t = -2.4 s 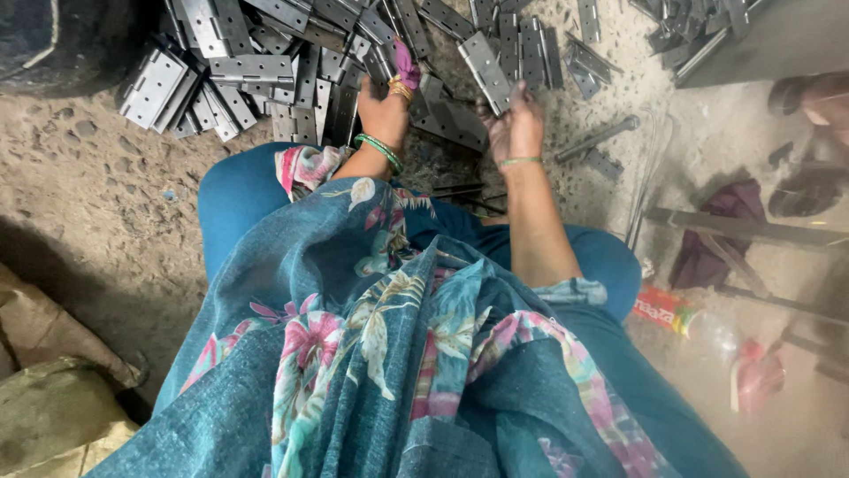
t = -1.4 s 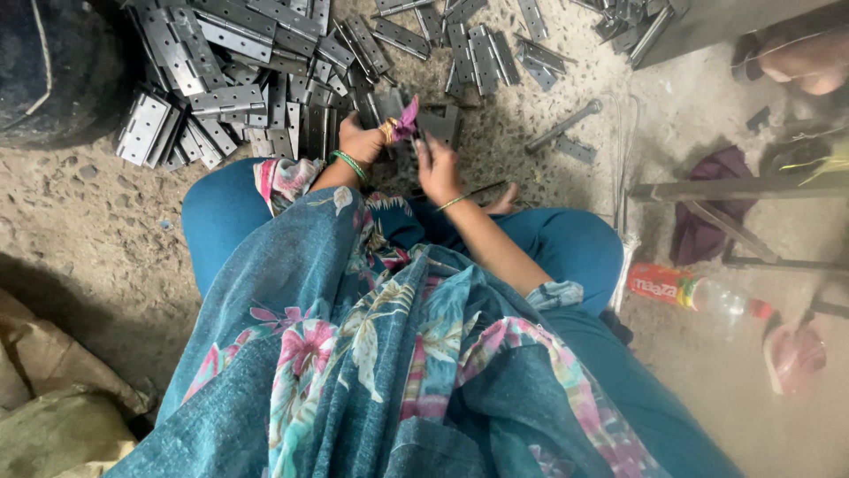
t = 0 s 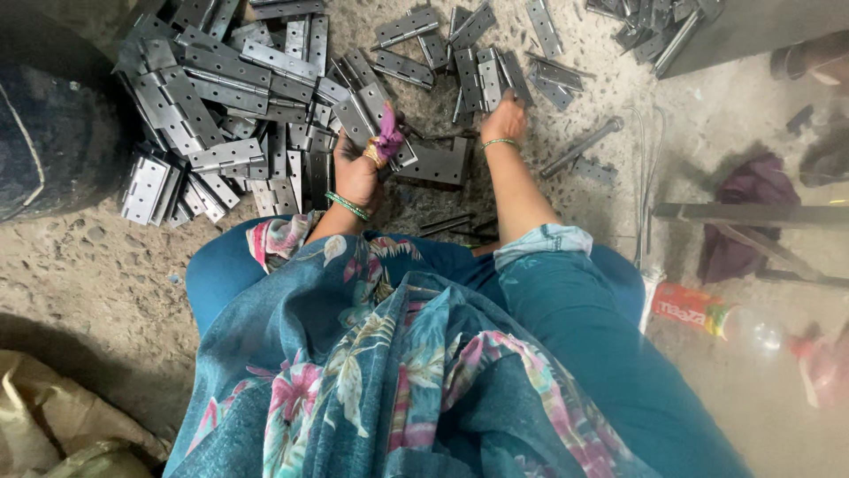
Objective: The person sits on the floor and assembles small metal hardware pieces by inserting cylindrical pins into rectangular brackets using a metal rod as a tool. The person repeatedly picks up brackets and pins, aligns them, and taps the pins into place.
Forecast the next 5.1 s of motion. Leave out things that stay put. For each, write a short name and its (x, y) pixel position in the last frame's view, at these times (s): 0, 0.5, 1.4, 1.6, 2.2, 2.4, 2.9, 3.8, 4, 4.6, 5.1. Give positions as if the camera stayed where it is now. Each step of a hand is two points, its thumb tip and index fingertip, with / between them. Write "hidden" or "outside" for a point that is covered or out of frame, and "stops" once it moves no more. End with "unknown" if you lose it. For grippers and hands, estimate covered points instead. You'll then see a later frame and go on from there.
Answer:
stack of steel hinges: (371, 122) (398, 115) (393, 122) (377, 123) (380, 140) (380, 141) (373, 125) (380, 132) (385, 139) (381, 142) (367, 131)
steel hinge: (490, 80) (504, 83) (438, 119) (374, 131) (379, 138) (378, 139) hidden hidden hidden hidden hidden
steel hinge: (466, 82) (466, 82) (466, 82) (466, 82) (466, 82) (467, 80) (460, 112) (464, 89) (464, 80) (468, 76) (453, 155)
left hand: (390, 144)/(371, 113) (418, 120)/(408, 101) (376, 110)/(373, 88) (385, 113)/(386, 102) (377, 146)/(381, 127) (378, 142)/(378, 126) (371, 118)/(374, 102) (377, 122)/(380, 105) (379, 133)/(385, 115) (376, 133)/(379, 116) (357, 117)/(365, 100)
right hand: (481, 109)/(509, 84) (533, 85)/(517, 80) (458, 120)/(454, 114) (451, 95)/(443, 90) (462, 98)/(477, 58) (462, 83)/(479, 71) (450, 128)/(457, 120) (453, 85)/(482, 65) (446, 91)/(482, 78) (471, 81)/(487, 76) (460, 132)/(454, 140)

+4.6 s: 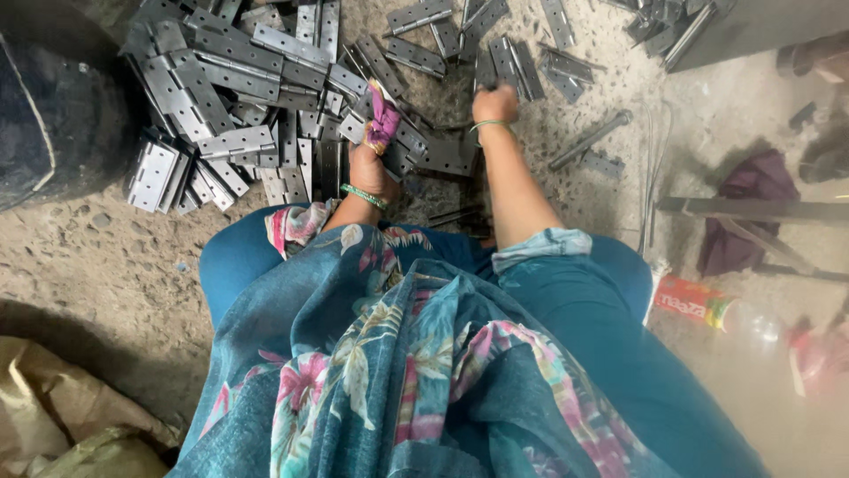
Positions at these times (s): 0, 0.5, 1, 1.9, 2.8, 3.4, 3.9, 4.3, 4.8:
large steel bolt: (590, 138) (590, 138) (590, 138) (590, 138) (590, 138) (590, 138) (586, 129) (576, 117) (448, 130)
stack of steel hinges: (385, 133) (372, 122) (362, 113) (394, 121) (408, 129) (376, 137) (376, 117) (410, 134) (418, 131)
steel hinge: (484, 73) (463, 143) (459, 150) (412, 154) hidden hidden hidden hidden hidden
left hand: (380, 124)/(384, 106) (362, 107)/(370, 90) (349, 97)/(356, 90) (413, 119)/(383, 87) (423, 134)/(405, 101) (374, 131)/(385, 111) (392, 130)/(372, 95) (415, 145)/(408, 109) (419, 141)/(419, 106)
right hand: (477, 73)/(494, 69) (465, 126)/(458, 133) (454, 128)/(448, 132) (442, 143)/(442, 129) (453, 134)/(449, 133) (427, 153)/(429, 138) (547, 137)/(575, 144) (577, 112)/(563, 120) (461, 159)/(470, 164)

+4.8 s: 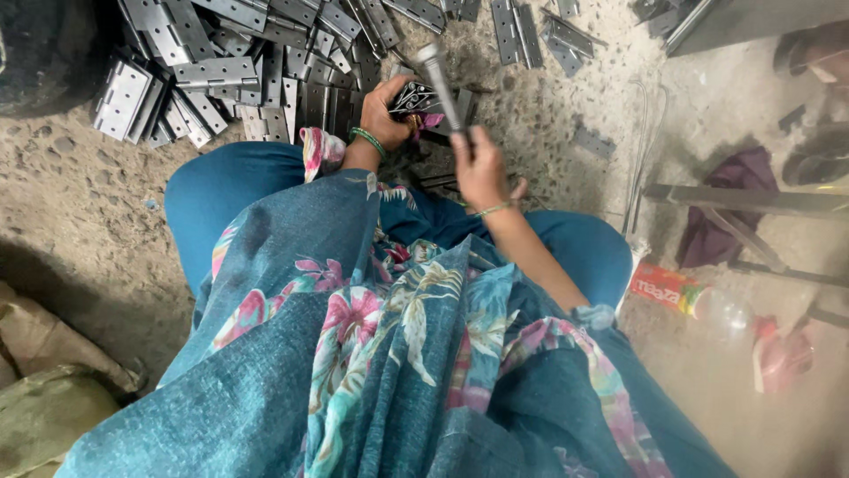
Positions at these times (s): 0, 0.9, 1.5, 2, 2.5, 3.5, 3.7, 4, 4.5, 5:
large steel bolt: (446, 98) (415, 114) (466, 89) (456, 85) (419, 107) (525, 46) (518, 46) (508, 49) (551, 51) (600, 129)
stack of steel hinges: (415, 101) (410, 103) (414, 101) (414, 101) (408, 104) outside outside outside (141, 12) (141, 12)
left hand: (416, 113)/(418, 75) (421, 105)/(422, 77) (419, 109)/(426, 74) (419, 109)/(423, 73) (424, 107)/(424, 72) outside outside (282, 23)/outside (316, 42)/outside (389, 183)/(392, 109)
right hand: (457, 134)/(465, 141) (428, 139)/(440, 142) (464, 138)/(464, 137) (457, 131)/(461, 135) (433, 133)/(443, 139) (524, 78)/(516, 95) (515, 74)/(509, 91) (508, 86)/(506, 103) (545, 75)/(539, 95) (586, 131)/(598, 136)

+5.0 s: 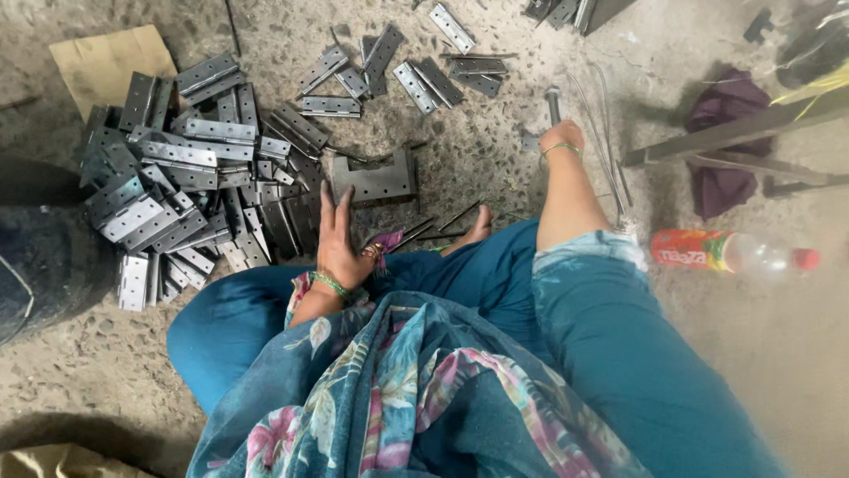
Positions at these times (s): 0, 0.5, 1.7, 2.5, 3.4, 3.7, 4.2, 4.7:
large steel bolt: (554, 117) (518, 131) stops
steel hinge: (478, 73) (477, 78) (425, 65) (358, 167) (349, 199) (343, 206) (343, 211) (360, 194)
left hand: (376, 246)/(349, 186) (346, 226)/(321, 194) (364, 184)/(345, 160) (372, 157)/(353, 138) (328, 191)/(328, 179) (319, 190)/(318, 181) (316, 204)/(324, 194) (365, 191)/(359, 169)
right hand: (547, 123)/(563, 122) (466, 109)/(484, 70) (433, 73)/(432, 58) (408, 146)/(405, 158) (334, 198)/(334, 184) (330, 202)/(328, 195) (337, 207)/(334, 203) (389, 179)/(386, 175)

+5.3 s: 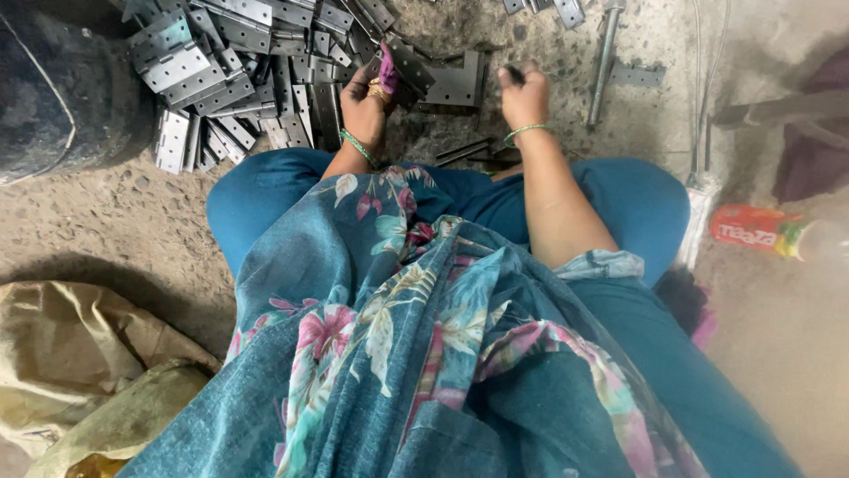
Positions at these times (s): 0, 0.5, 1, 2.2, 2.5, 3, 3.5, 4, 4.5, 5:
large steel bolt: (604, 64) (604, 64) (608, 46) (434, 62) (428, 69) (641, 18) (621, 10) stops
steel hinge: (398, 73) (411, 76) (409, 81) (418, 77) (415, 77) (373, 51) (118, 4) (126, 39) stops
steel hinge: (568, 11) (568, 11) (568, 11) (568, 11) (568, 11) (568, 11) outside (564, 3) (372, 50) (357, 43)
left hand: (391, 71)/(391, 49) (403, 87)/(410, 62) (396, 99)/(404, 75) (416, 93)/(420, 61) (414, 85)/(420, 58) (379, 54)/(371, 39) (115, 29)/(110, 24) (179, 41)/(172, 30) (383, 72)/(377, 49) (380, 55)/(371, 45)
right hand: (495, 64)/(503, 62) (489, 70)/(504, 58) (576, 56)/(584, 56) (453, 97)/(465, 106) (446, 96)/(462, 107) (627, 25)/(628, 42) (548, 14)/outside (573, 13)/(578, 1) (399, 71)/(394, 52) outside

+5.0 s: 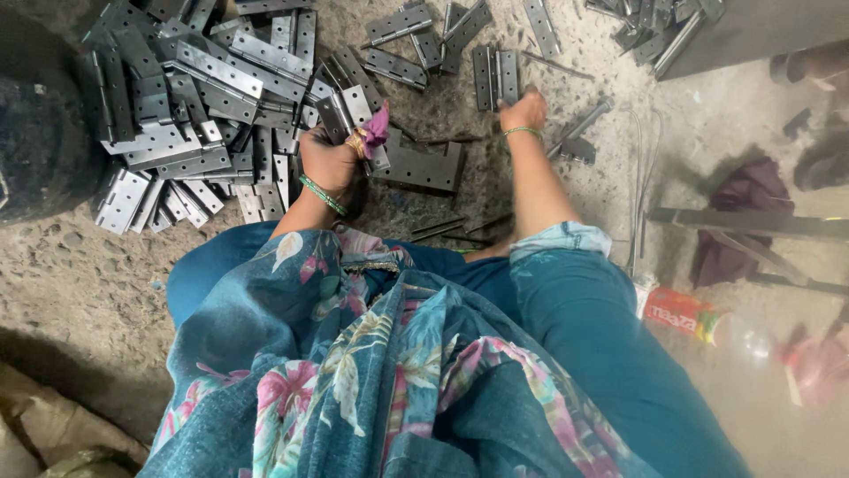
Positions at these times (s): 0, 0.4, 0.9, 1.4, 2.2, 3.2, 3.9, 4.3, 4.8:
steel hinge: (353, 122) (348, 118) (371, 123) (392, 170) (369, 137) (362, 131) (348, 123) (358, 129) (335, 130)
steel hinge: (496, 77) (482, 91) (476, 145) (406, 161) (381, 138) (378, 135) hidden hidden hidden
folded steel hinge: hidden (478, 64) (478, 64) (478, 64) (484, 72) (489, 74) (456, 129) (457, 164) (424, 188)
left hand: (370, 131)/(361, 120) (370, 129)/(356, 117) (393, 122)/(388, 107) (391, 131)/(413, 117) (370, 141)/(367, 118) (368, 131)/(367, 116) (366, 114)/(358, 96) (386, 126)/(368, 104) (364, 117)/(339, 97)
right hand: (490, 89)/(527, 73) (494, 92)/(507, 82) (484, 117)/(483, 104) (436, 69)/(427, 85) (471, 91)/(489, 81) (479, 71)/(480, 80) (452, 148)/(445, 160) (438, 157)/(456, 130) (414, 166)/(439, 141)

